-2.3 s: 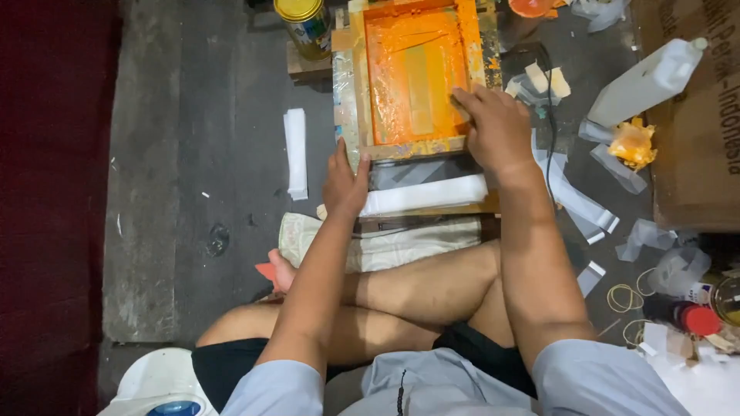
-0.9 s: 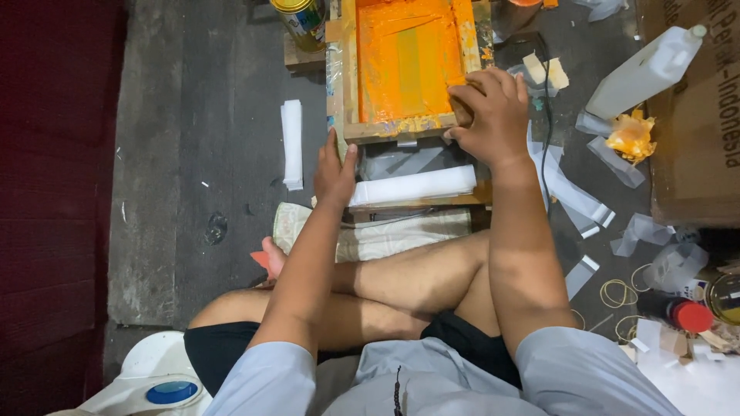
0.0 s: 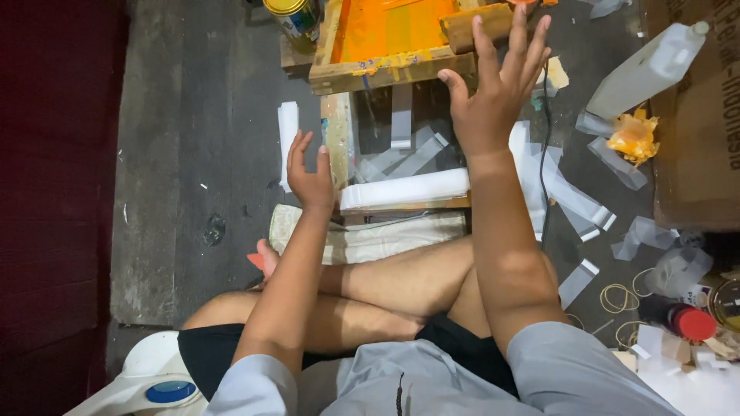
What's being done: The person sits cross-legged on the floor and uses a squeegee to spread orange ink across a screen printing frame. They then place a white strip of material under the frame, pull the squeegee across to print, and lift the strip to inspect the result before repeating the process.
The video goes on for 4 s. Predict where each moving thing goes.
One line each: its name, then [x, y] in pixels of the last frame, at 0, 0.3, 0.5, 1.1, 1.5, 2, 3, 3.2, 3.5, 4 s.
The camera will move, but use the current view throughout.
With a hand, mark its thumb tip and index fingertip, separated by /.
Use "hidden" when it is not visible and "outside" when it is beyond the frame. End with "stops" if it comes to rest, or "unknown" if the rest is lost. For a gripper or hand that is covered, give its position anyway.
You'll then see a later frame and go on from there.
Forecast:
wooden screen printing frame with orange ink: [393, 25] [389, 24] [390, 27] [396, 44] [400, 61] stops
wooden squeegee: [474, 29] [472, 27] [471, 34] [463, 70] [460, 109] stops
translucent white strip: [401, 116] [401, 116] [403, 116] [379, 152] [357, 174] [358, 161] [376, 153] [379, 151] [384, 156] [386, 152]
left hand: [320, 148]/[311, 134] [405, 153]/[398, 113] [407, 153]/[403, 130] [350, 183]/[355, 171] [320, 197]/[318, 191] [330, 190]/[321, 181] [326, 190]/[333, 186] [330, 189]/[334, 189] [333, 191]/[333, 194] [331, 191]/[327, 191]
right hand: [445, 60]/[474, 22] [445, 59]/[472, 22] [443, 70]/[471, 25] [436, 105]/[453, 62] [436, 142]/[427, 96] [356, 207]/[354, 153] [415, 109]/[397, 118] [433, 99]/[416, 96] [438, 103]/[425, 88] [434, 107]/[433, 100]

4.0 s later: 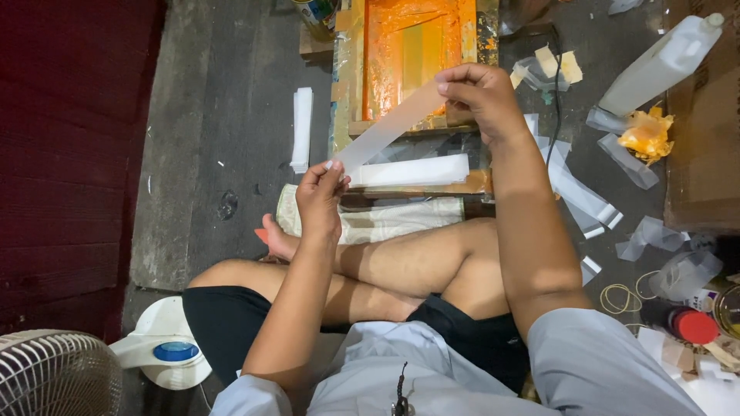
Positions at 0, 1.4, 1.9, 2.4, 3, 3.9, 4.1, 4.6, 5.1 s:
translucent white strip: [388, 126] [389, 127] [383, 128] [370, 135] [368, 126] [328, 157] [307, 145] [282, 121] [295, 120]
left hand: [336, 164]/[334, 165] [335, 163]/[336, 159] [329, 164]/[311, 152] [390, 133]/[377, 105] [352, 124]/[355, 110] [286, 181]/[282, 178] [274, 178]/[269, 171] [280, 173]/[281, 165] [296, 161]/[302, 154]
right hand: [440, 87]/[439, 80] [437, 83]/[444, 87] [437, 95]/[438, 91] [412, 112]/[419, 107] [424, 106]/[432, 105] [369, 136]/[368, 127] [340, 118]/[340, 116] [277, 74]/[271, 76] [298, 80]/[284, 86]

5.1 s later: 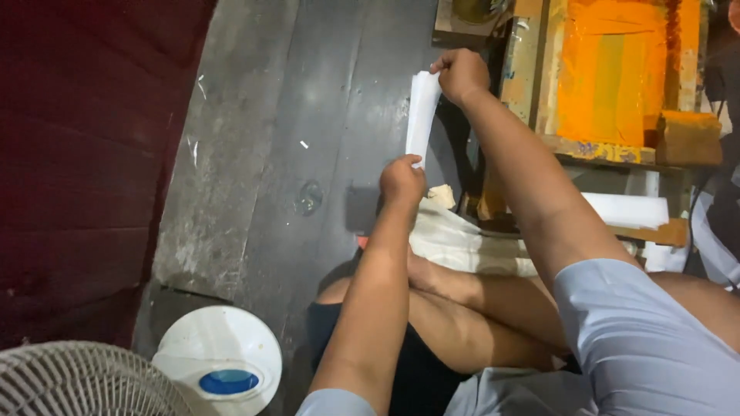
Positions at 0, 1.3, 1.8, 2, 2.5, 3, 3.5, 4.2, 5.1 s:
left hand: [416, 168]/[420, 160] [428, 175]/[424, 154] [438, 177]/[428, 161] [439, 179]/[429, 164] [442, 179]/[431, 155] [459, 169]/[454, 138] [534, 236]/[545, 196] [622, 266]/[635, 221] [568, 233]/[575, 194]
right hand: [454, 72]/[431, 74] [408, 96]/[415, 66] [405, 98]/[416, 64] [404, 98]/[415, 65] [411, 81]/[415, 49] [556, 154]/[537, 106] outside outside [711, 219]/[703, 198]

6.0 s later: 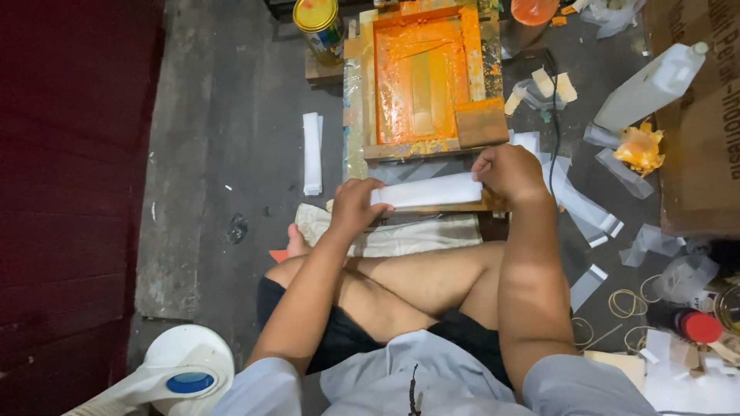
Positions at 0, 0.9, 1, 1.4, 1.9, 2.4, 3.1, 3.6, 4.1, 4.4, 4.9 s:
translucent white strip: [427, 190] [418, 144] [416, 145] [421, 143] [442, 158] [427, 155] [387, 152] [380, 151] [381, 150] [380, 146] [361, 169]
left hand: [387, 207]/[382, 187] [364, 157]/[362, 161] [362, 155]/[360, 160] [365, 157]/[362, 165] [395, 173]/[387, 176] [373, 165]/[369, 168] [338, 157]/[336, 160] [331, 155]/[330, 159] [334, 154]/[333, 158] [337, 153]/[336, 146] [403, 173]/[388, 134]
right hand: [482, 178]/[477, 178] [469, 132]/[474, 123] [469, 131]/[473, 123] [449, 140]/[444, 128] [398, 167]/[401, 164] [418, 150]/[420, 148] [432, 143]/[428, 137] [441, 141]/[437, 131] [442, 141]/[442, 132] [443, 139]/[443, 130] [413, 158]/[411, 149]

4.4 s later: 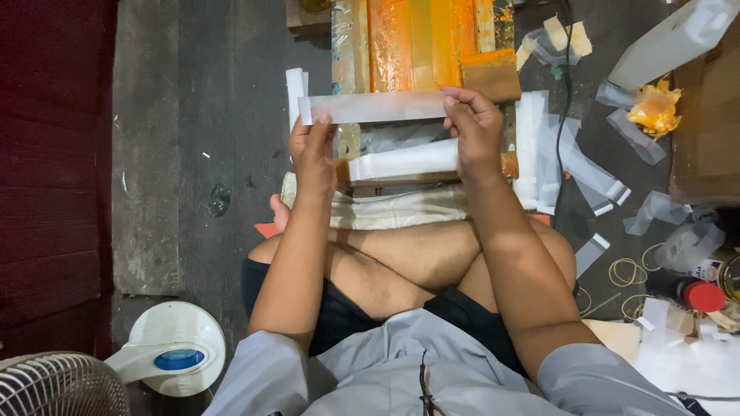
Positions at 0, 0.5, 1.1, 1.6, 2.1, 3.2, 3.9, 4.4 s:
translucent white strip: [375, 107] [353, 135] [376, 147] [350, 141] [370, 126] [399, 105] [393, 106] [392, 111]
left hand: [325, 116]/[324, 107] [403, 138]/[385, 92] [390, 128]/[404, 98] [371, 121]/[384, 90] [347, 113]/[356, 83] [332, 104]/[341, 102] [326, 103]/[330, 98] [322, 103]/[327, 98]
right hand: [447, 99]/[447, 87] [413, 121]/[411, 110] [396, 141]/[396, 131] [415, 126]/[414, 118] [436, 111]/[436, 106] [463, 91]/[463, 86] [453, 102]/[456, 78] [444, 111]/[444, 89]

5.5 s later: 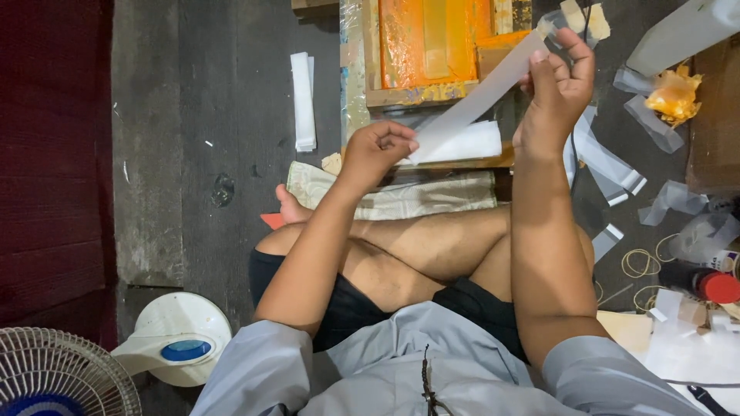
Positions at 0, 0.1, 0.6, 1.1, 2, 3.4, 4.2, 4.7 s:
wooden screen printing frame with orange ink: [435, 30] [435, 30] [435, 30] [435, 30] [435, 30] outside outside outside
wooden squeegee: [504, 55] [504, 55] [504, 55] [504, 55] [504, 55] [509, 19] outside outside
translucent white strip: [479, 101] [484, 106] [482, 98] [452, 73] [439, 76] [443, 121] [425, 93] [426, 57]
left hand: [416, 144]/[414, 138] [422, 151]/[423, 143] [439, 164]/[436, 159] [434, 155]/[430, 150] [432, 152]/[428, 148] [433, 173]/[431, 171] [427, 122]/[419, 113] [429, 112]/[421, 93]
right hand: [540, 55]/[559, 38] [535, 55]/[559, 36] [512, 61]/[552, 25] [454, 92]/[474, 49] [449, 94]/[461, 56] [471, 64]/[499, 18] outside outside

